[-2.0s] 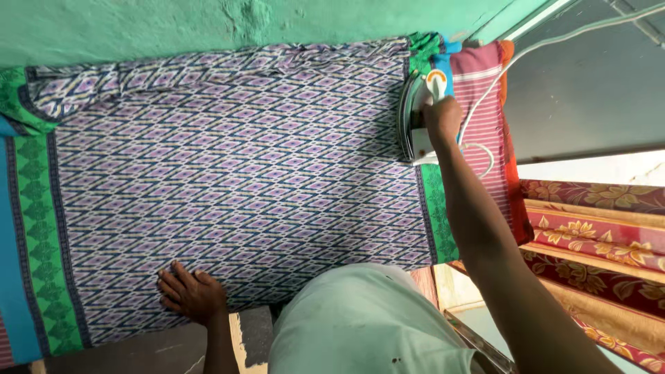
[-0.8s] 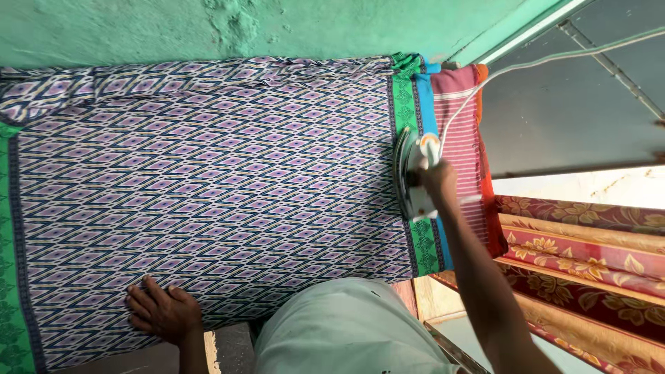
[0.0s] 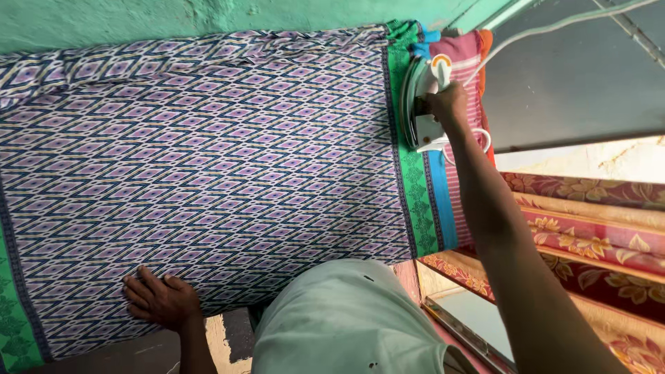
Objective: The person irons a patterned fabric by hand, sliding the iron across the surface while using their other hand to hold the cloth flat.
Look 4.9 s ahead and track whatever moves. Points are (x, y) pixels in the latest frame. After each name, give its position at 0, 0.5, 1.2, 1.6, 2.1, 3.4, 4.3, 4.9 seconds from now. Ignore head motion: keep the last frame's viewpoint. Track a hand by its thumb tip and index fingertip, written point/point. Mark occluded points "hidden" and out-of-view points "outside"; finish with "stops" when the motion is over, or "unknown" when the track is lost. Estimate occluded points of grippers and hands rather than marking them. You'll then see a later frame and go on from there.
white electric iron with orange dial: (426, 103) (423, 210) (433, 146) (335, 203) (256, 166) (208, 178) (153, 179) (133, 200)
left hand: (164, 274)/(143, 270) (162, 271)/(140, 267) (162, 272)/(138, 266) (157, 284)/(130, 279) (157, 287)/(130, 282) (156, 287)/(130, 282) (162, 284)/(137, 279) (150, 281)/(122, 276)
right hand: (428, 94)/(437, 99) (423, 203)/(430, 206) (435, 137)/(443, 140) (340, 206)/(348, 194) (255, 164)/(263, 153) (208, 177)/(208, 163) (145, 176)/(146, 163) (124, 196)/(131, 180)

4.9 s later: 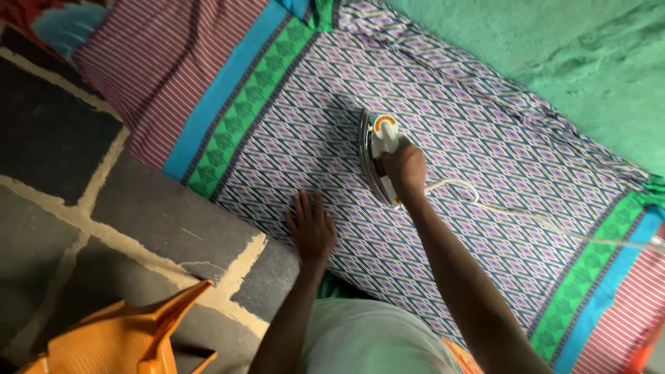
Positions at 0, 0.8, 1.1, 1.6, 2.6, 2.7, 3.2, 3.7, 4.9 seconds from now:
white electric iron with orange dial: (382, 157) (348, 163) (344, 147) (335, 104) (306, 77) (306, 80) (301, 118) (301, 132) (316, 166)
left hand: (326, 211)/(315, 190) (299, 147)/(302, 123) (313, 87)/(322, 65) (315, 61)/(323, 46) (257, 148)/(249, 129) (257, 148)/(249, 128) (259, 145)/(250, 123) (255, 138)/(247, 119) (271, 49)/(272, 53)
right hand: (385, 151)/(394, 144) (346, 164)/(363, 160) (338, 148)/(353, 148) (330, 101)/(344, 104) (307, 74)/(315, 67) (306, 75)/(313, 66) (303, 118)/(315, 111) (301, 137)/(313, 126) (309, 179)/(323, 170)

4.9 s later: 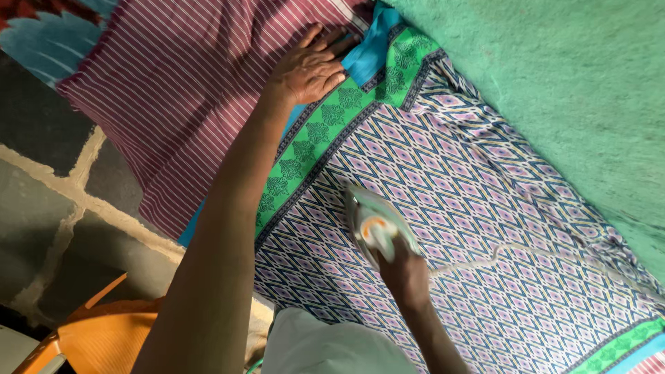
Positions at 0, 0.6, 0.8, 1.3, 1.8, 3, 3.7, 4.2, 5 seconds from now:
white electric iron with orange dial: (381, 233) (378, 207) (363, 163) (401, 261) (420, 216) (411, 212) (429, 304) (438, 286) outside
left hand: (345, 77)/(339, 73) (341, 68)/(332, 58) (337, 68)/(334, 43) (370, 131)/(371, 110) (396, 170)/(402, 145) (364, 180)/(360, 151) (276, 141)/(265, 113) (401, 288)/(405, 264) (416, 299)/(418, 274)
right hand: (373, 248)/(388, 238) (374, 212)/(391, 213) (359, 167)/(372, 158) (399, 270)/(415, 266) (423, 215)/(433, 218) (411, 214)/(427, 210) (430, 307)/(441, 306) (439, 289)/(453, 288) outside

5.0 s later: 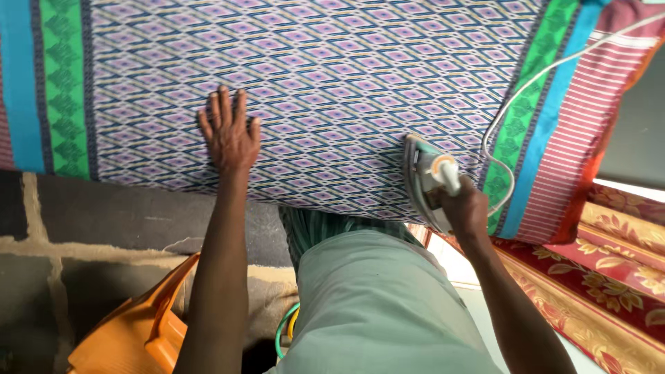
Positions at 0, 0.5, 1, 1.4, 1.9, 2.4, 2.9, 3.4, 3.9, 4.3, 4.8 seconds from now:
white electric iron with orange dial: (434, 184) (500, 152) (532, 101) (521, 185) (537, 168) (561, 126) (490, 155) (509, 189) (526, 163) (554, 114) (506, 209)
right hand: (436, 189)/(449, 177) (501, 153)/(518, 157) (536, 98)/(549, 95) (527, 181)/(532, 186) (541, 164)/(554, 170) (573, 117)/(582, 120) (501, 156)/(498, 158) (515, 187)/(529, 189) (537, 163)/(544, 169) (571, 104)/(583, 110) (514, 207)/(519, 207)

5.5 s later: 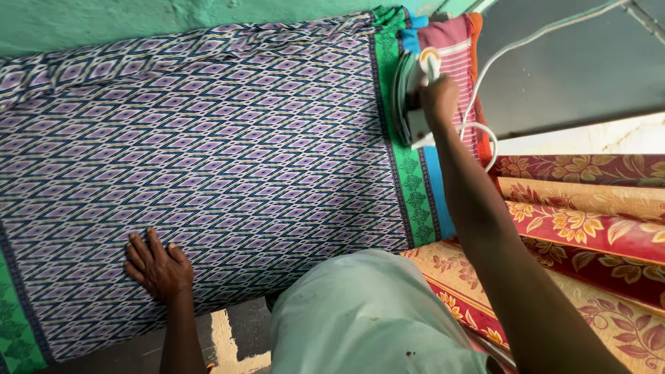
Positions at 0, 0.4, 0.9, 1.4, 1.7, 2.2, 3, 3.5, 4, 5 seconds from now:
white electric iron with orange dial: (418, 98) (416, 133) (404, 117) (401, 131) (396, 119) (389, 130) (373, 109) (369, 152) (356, 133) (344, 161)
right hand: (422, 87)/(435, 88) (416, 129)/(427, 135) (404, 109)/(420, 108) (400, 119)/(413, 124) (394, 108)/(411, 107) (387, 125)/(402, 124) (371, 101)/(385, 97) (369, 147)/(383, 141) (353, 129)/(366, 122) (344, 158)/(354, 151)

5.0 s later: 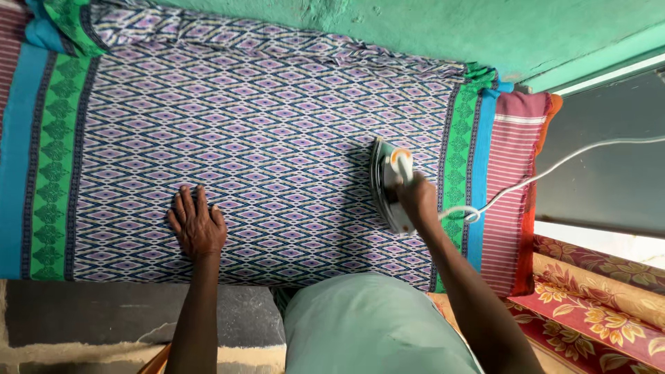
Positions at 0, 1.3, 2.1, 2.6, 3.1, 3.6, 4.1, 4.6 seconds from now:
white electric iron with orange dial: (396, 186) (369, 143) (334, 126) (318, 105) (360, 175) (365, 241) (399, 211) (391, 273)
left hand: (213, 207)/(199, 188) (214, 208)/(197, 190) (213, 210)/(197, 190) (241, 199)/(224, 182) (296, 153)/(293, 127) (305, 142)/(304, 118) (251, 270)/(240, 250) (250, 271)/(237, 251)
right hand: (398, 183)/(408, 180) (367, 133)/(380, 128) (335, 127)/(336, 106) (318, 102)/(327, 85) (360, 174)/(374, 168) (365, 253)/(377, 240) (397, 198)/(405, 204) (391, 285)/(402, 273)

